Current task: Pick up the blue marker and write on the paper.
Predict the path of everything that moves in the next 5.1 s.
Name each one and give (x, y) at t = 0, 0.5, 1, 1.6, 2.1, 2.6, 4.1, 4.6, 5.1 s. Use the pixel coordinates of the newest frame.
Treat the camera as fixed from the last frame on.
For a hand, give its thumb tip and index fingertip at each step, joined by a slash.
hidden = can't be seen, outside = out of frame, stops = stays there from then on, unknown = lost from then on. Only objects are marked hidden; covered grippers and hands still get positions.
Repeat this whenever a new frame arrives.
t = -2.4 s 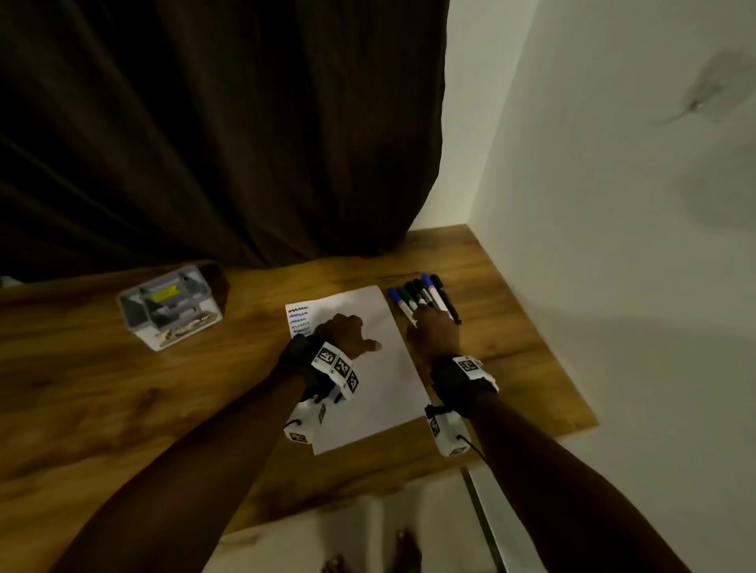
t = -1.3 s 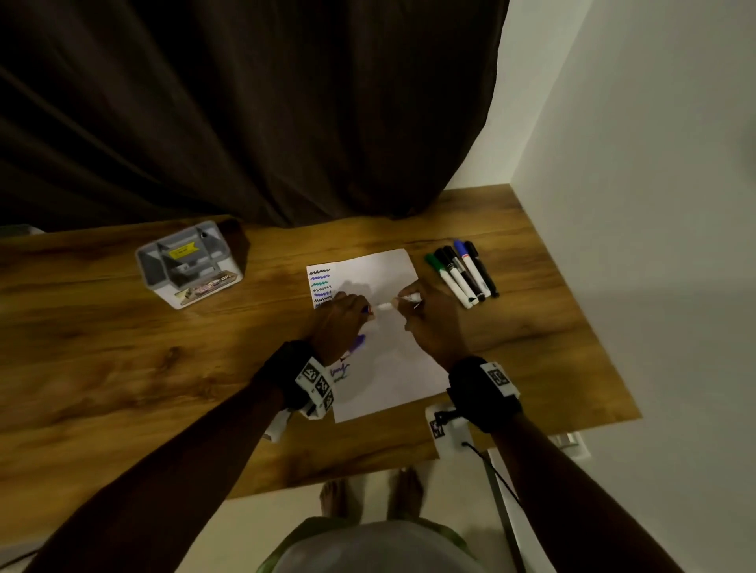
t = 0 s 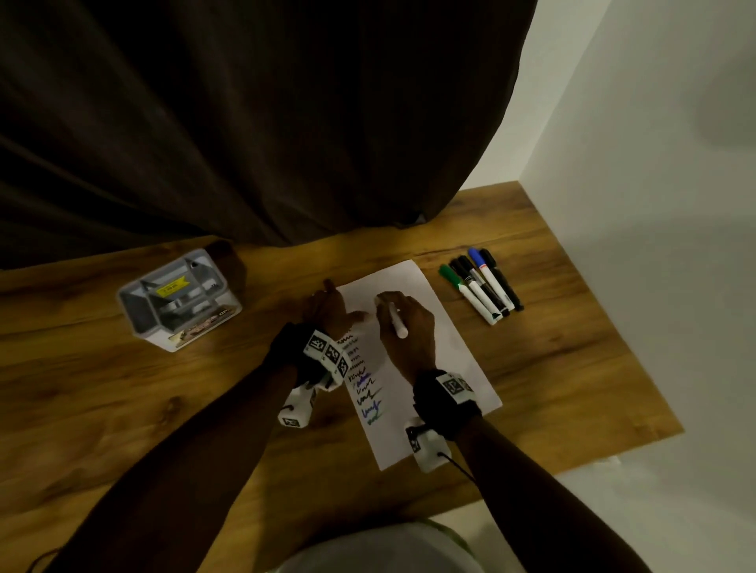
white marker with dark blue cap: (396, 319) (389, 327) (390, 321) (397, 314) (395, 318) (400, 316) (412, 308) (381, 311) (370, 318)
white sheet of paper: (411, 360) (427, 376) stops
left hand: (369, 313)/(328, 285) (364, 320)/(337, 306) (365, 315)/(344, 307) (372, 314)/(353, 308) (374, 318)/(354, 311) (373, 319)/(354, 310) (375, 318)/(354, 308) (290, 273)/(322, 289) (286, 289)/(333, 310)
right hand: (381, 301)/(380, 296) (374, 316)/(377, 306) (372, 306)/(376, 311) (374, 300)/(377, 310) (373, 302)/(377, 316) (378, 299)/(381, 313) (393, 287)/(393, 307) (349, 308)/(359, 305) (345, 324)/(348, 319)

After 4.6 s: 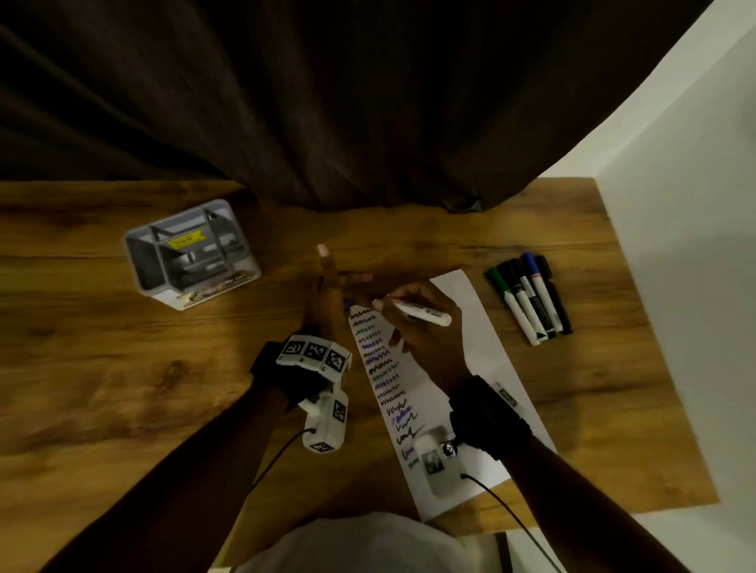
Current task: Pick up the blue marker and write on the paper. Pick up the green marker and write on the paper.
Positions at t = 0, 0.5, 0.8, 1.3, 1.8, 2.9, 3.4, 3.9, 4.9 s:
white marker with dark blue cap: (418, 312) (406, 321) (407, 332) (373, 330) (302, 287) (235, 217) (235, 235) (235, 251) (235, 251)
white marker with green cap: (513, 305) (513, 305) (513, 305) (513, 305) (513, 305) (513, 305) (513, 305) (513, 305) (500, 288)
left hand: (323, 251)/(352, 269) (316, 270)/(365, 302) (332, 271)/(381, 303) (309, 278)/(375, 313) (193, 208)/(277, 236) (190, 196)/(213, 223) (219, 268)/(202, 252) (229, 265)/(201, 232) (425, 361)/(417, 294)
right hand: (384, 304)/(395, 301) (378, 325)/(381, 318) (376, 339)/(377, 335) (340, 341)/(340, 334) (262, 286)/(257, 280) (241, 229)/(247, 257) (209, 230)/(212, 222) (249, 259)/(262, 224) (509, 320)/(513, 306)

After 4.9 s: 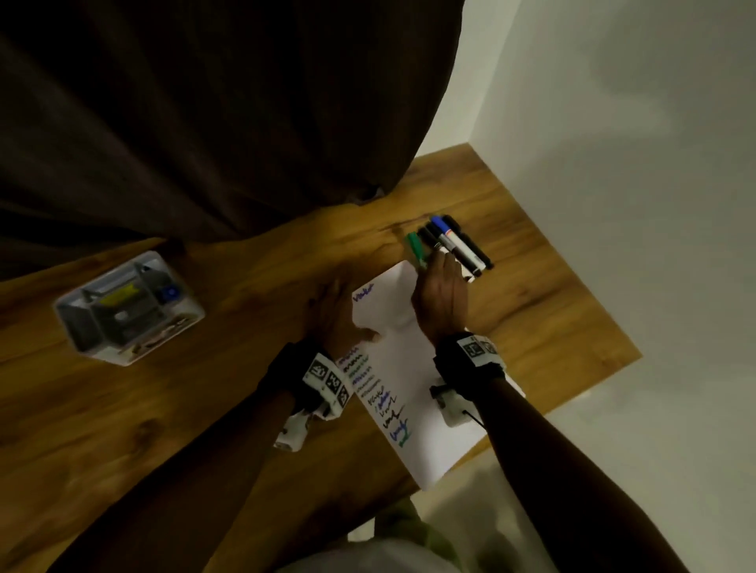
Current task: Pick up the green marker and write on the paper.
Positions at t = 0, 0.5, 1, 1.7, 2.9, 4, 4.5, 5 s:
white marker with green cap: (419, 252) (357, 337) (398, 319) (388, 325) (394, 314) (402, 310) (405, 306) (376, 287)
right hand: (434, 274)/(434, 262) (354, 340)/(348, 323) (380, 301)/(369, 322) (368, 313)/(369, 310) (373, 294)/(371, 313) (386, 292)/(388, 297) (388, 284)/(382, 306) (343, 283)/(346, 290)

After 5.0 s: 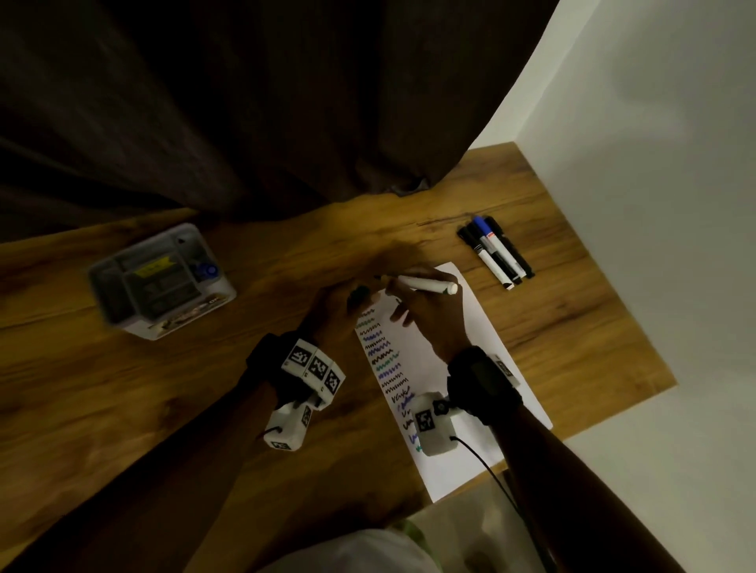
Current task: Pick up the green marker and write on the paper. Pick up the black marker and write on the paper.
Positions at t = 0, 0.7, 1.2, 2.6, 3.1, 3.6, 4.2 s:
white marker with green cap: (423, 285) (380, 281) (329, 272) hidden (192, 256) stops
white marker with black cap: (487, 258) (487, 258) (487, 258) (487, 258) (487, 258) (464, 251) (432, 292)
left hand: (377, 293)/(374, 297) (327, 281)/(345, 284) (258, 237)/(312, 276) (187, 287)/(194, 285) (356, 302)/(348, 317) (405, 301)/(392, 284) (398, 296)/(389, 299)
right hand: (391, 277)/(390, 284) (343, 283)/(346, 293) (296, 289)/(293, 294) (181, 255)/(193, 248) (405, 252)/(416, 253) (480, 266)/(488, 250) (424, 286)/(425, 291)

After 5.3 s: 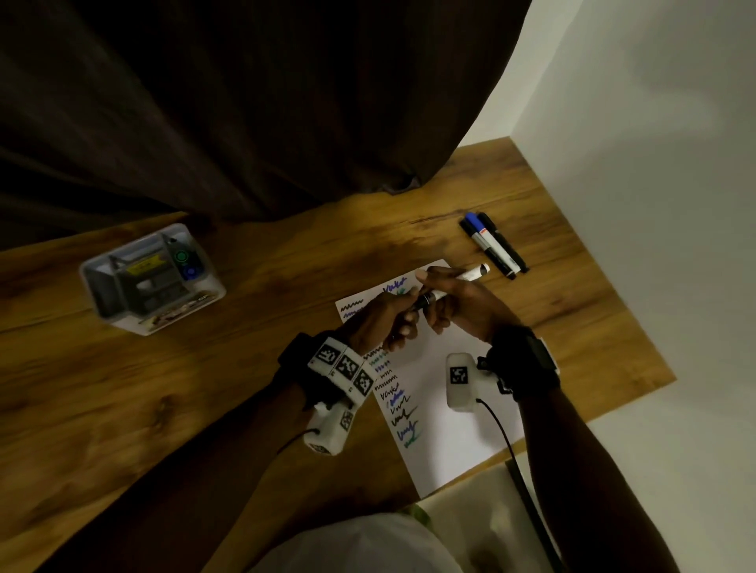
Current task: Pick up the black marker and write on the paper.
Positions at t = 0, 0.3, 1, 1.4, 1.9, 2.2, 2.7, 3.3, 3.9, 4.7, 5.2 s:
white marker with black cap: (450, 286) (444, 296) (430, 293) (449, 283) (431, 314) (432, 315) (433, 314) (437, 312) (443, 309) (440, 297) (390, 293)
left hand: (416, 286)/(411, 317) (420, 300)/(414, 321) (398, 300)/(389, 325) (369, 261)/(370, 293) (393, 331)/(362, 295) (395, 333)/(365, 298) (396, 332)/(364, 297) (395, 333)/(363, 298) (394, 333)/(363, 295) (389, 281)/(371, 303) (303, 270)/(328, 323)
right hand: (416, 274)/(421, 295) (416, 285)/(431, 302) (404, 281)/(405, 296) (419, 271)/(414, 280) (407, 298)/(409, 315) (410, 296)/(410, 320) (412, 296)/(412, 317) (415, 296)/(414, 314) (423, 294)/(416, 307) (410, 285)/(413, 291) (357, 289)/(367, 297)

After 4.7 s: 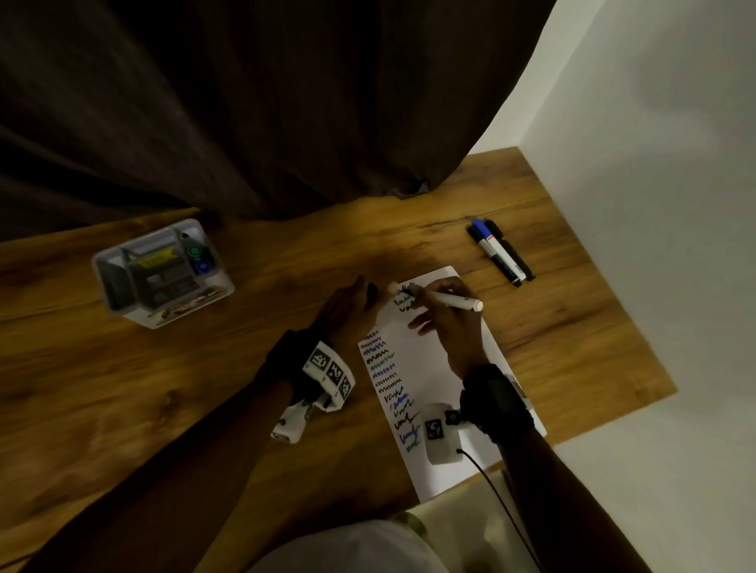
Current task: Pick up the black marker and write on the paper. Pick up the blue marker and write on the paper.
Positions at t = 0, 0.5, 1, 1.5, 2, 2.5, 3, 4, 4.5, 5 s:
white marker with black cap: (449, 300) (400, 293) (379, 293) (352, 289) (208, 227) (194, 236) (180, 246) stops
white marker with bright blue cap: (500, 249) (500, 249) (500, 249) (500, 249) (500, 249) (500, 249) (500, 249) (490, 238) (460, 305) (509, 292)
left hand: (399, 282)/(380, 304) (317, 268)/(338, 321) (306, 268)/(328, 323) (277, 253)/(321, 296) (259, 299)/(267, 309) (262, 308)/(258, 296) (409, 302)/(396, 289) (447, 294)/(430, 265) (423, 315)/(419, 304) (396, 350)/(371, 350)
right hand: (419, 287)/(422, 293) (368, 289)/(377, 297) (347, 289)/(357, 301) (315, 295)/(325, 298) (215, 223)/(227, 227) (189, 247)/(186, 215) (446, 261)/(457, 260) (492, 249)/(506, 249) (427, 286)/(429, 312) (475, 284)/(477, 299)

